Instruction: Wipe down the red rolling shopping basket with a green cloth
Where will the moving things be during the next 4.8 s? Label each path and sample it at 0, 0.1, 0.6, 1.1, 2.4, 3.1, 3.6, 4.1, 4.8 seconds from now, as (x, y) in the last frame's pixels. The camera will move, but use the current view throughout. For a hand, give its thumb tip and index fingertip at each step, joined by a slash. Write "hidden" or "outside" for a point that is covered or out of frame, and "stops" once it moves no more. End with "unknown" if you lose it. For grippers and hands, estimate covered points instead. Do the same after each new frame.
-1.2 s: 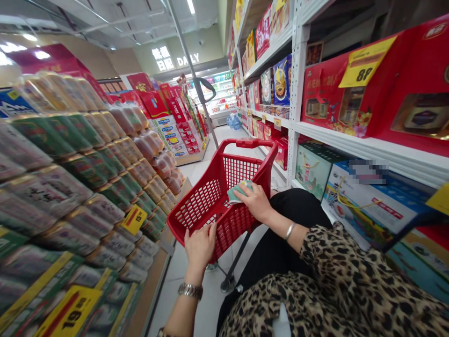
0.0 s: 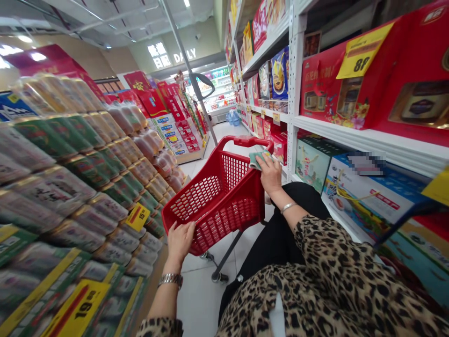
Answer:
red rolling shopping basket: (219, 195) (218, 194) (216, 195) (211, 200) (208, 203) (204, 197) (212, 187) (221, 184) (230, 182)
green cloth: (257, 160) (258, 159) (221, 205) (255, 159) (237, 174) (236, 169) (222, 177) (257, 147) (213, 184)
left hand: (184, 229)/(188, 234) (182, 229)/(186, 233) (180, 228)/(184, 232) (175, 233)/(179, 233) (174, 233)/(174, 242) (163, 218)/(158, 210) (191, 189)/(202, 192) (183, 187)/(193, 192) (191, 187)/(193, 186)
right hand: (252, 171)/(244, 162) (252, 171)/(246, 160) (217, 213)/(207, 214) (246, 169)/(237, 164) (231, 182)/(223, 180) (235, 177)/(225, 175) (223, 184)/(207, 181) (255, 156)/(243, 150) (208, 198)/(195, 196)

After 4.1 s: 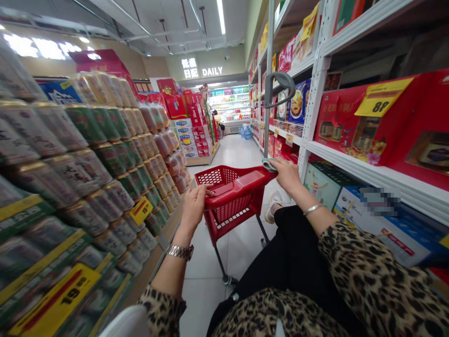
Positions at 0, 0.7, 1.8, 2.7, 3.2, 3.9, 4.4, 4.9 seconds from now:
green cloth: (270, 166) (224, 193) (277, 169) (222, 188) (265, 173) (239, 181) (253, 177) (267, 170)
left hand: (196, 191)/(203, 198) (202, 192)/(204, 192) (199, 191)/(199, 191) (198, 193)/(197, 193) (197, 192)/(196, 192) (198, 191)/(198, 192) (193, 192)/(193, 193) (196, 180)/(196, 179)
right hand: (268, 174)/(257, 166) (217, 207)/(205, 202) (271, 178)/(268, 169) (216, 205)/(204, 198) (264, 188)/(249, 179) (232, 199)/(220, 192) (250, 191)/(237, 185) (265, 185)/(252, 177)

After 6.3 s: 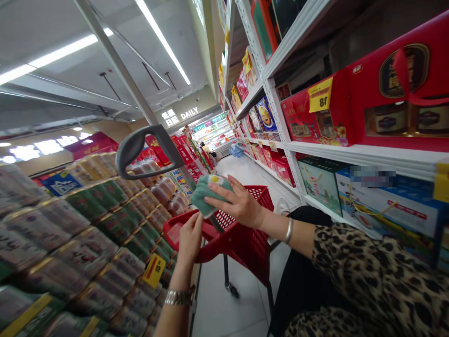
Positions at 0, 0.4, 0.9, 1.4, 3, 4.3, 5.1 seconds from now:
red rolling shopping basket: (235, 229) (234, 230) (230, 221) (230, 221) (235, 228) (234, 221) (233, 201)
green cloth: (209, 194) (192, 202) (226, 222) (232, 214) (211, 229) (236, 213) (233, 196)
left hand: (190, 219)/(196, 219) (182, 226)/(192, 231) (191, 212)/(200, 223) (186, 209)/(201, 221) (162, 230)/(173, 243) (182, 212)/(199, 225) (202, 185)/(205, 190)
right hand: (210, 208)/(194, 206) (192, 221)/(175, 217) (225, 233)/(215, 234) (222, 231)/(215, 226) (205, 245)/(197, 241) (234, 227)/(222, 221) (235, 209)/(220, 205)

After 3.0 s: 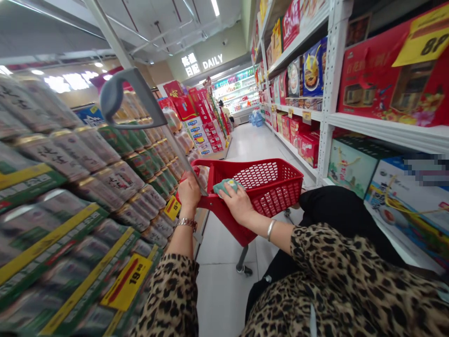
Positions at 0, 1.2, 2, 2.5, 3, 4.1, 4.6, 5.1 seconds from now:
red rolling shopping basket: (249, 192) (250, 186) (251, 167) (255, 162) (268, 158) hidden hidden (260, 153)
green cloth: (225, 188) (252, 179) (254, 161) (270, 147) (305, 132) (280, 143) (265, 152) (268, 149)
left hand: (180, 178)/(189, 192) (201, 165)/(214, 182) (222, 144)/(223, 151) (225, 156)/(227, 156) (259, 159)/(252, 170) unknown
right hand: (217, 200)/(210, 196) (247, 191)/(235, 184) (253, 175)/(239, 168) (265, 153)/(258, 152) (285, 139)/(287, 133) (282, 145)/(273, 140) (265, 156)/(260, 150) (274, 152)/(265, 145)

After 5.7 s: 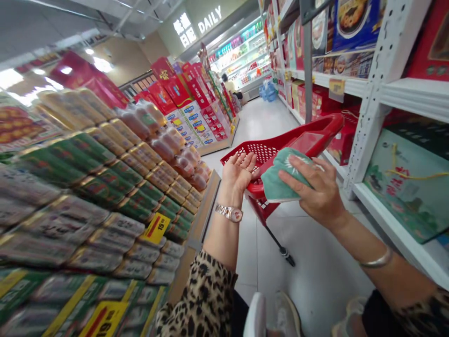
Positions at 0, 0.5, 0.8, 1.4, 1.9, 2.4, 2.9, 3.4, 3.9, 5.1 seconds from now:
red rolling shopping basket: (270, 173) (268, 174) (266, 172) (267, 170) (259, 172) (253, 182) (249, 202) (242, 203) (242, 205) (254, 192)
green cloth: (286, 175) (298, 163) (273, 188) (308, 152) (288, 176) (320, 154) (321, 155) (254, 209) (272, 187) (280, 186)
left hand: (228, 161)/(233, 158) (230, 165)/(236, 160) (226, 166)/(232, 162) (214, 165)/(216, 162) (225, 180)/(228, 180) (235, 188)/(230, 191) (225, 219)/(223, 222) (229, 228)/(234, 234) (197, 222)/(182, 216) (220, 219)/(200, 212)
right hand: (288, 184)/(266, 178) (301, 177)/(282, 163) (275, 201)/(252, 196) (313, 168)/(292, 153) (294, 189)/(268, 174) (327, 172)/(299, 151) (314, 169)/(293, 158) (239, 223)/(231, 215) (260, 197)/(249, 191) (277, 190)/(262, 186)

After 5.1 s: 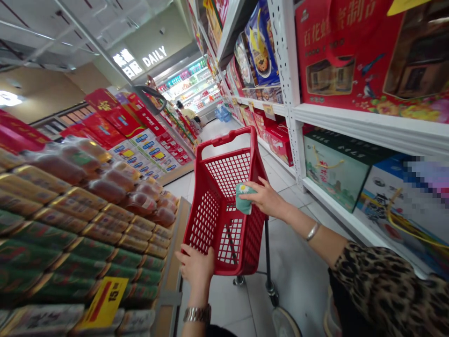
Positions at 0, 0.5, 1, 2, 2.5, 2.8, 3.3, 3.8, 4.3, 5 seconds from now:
red rolling shopping basket: (226, 208) (233, 200) (235, 205) (233, 200) (231, 200) (234, 193) (234, 188) (231, 186) (236, 187) (250, 205)
green cloth: (245, 198) (257, 184) (262, 180) (247, 208) (251, 196) (248, 223) (257, 197) (264, 194) (272, 218) (310, 186)
left hand: (196, 249)/(172, 249) (202, 240)/(179, 239) (201, 237)/(181, 235) (186, 223)/(185, 228) (188, 226)/(188, 232) (191, 219)/(191, 223) (198, 216)/(197, 215) (206, 218)/(201, 211) (243, 232)/(227, 227) (171, 225)/(156, 220)
right hand: (243, 202)/(229, 201) (252, 196)/(240, 189) (256, 187)/(245, 183) (244, 219)/(232, 215) (247, 207)/(234, 204) (244, 232)/(232, 231) (255, 210)/(242, 206) (262, 213)/(248, 209) (269, 239)/(253, 232) (304, 202)/(294, 194)

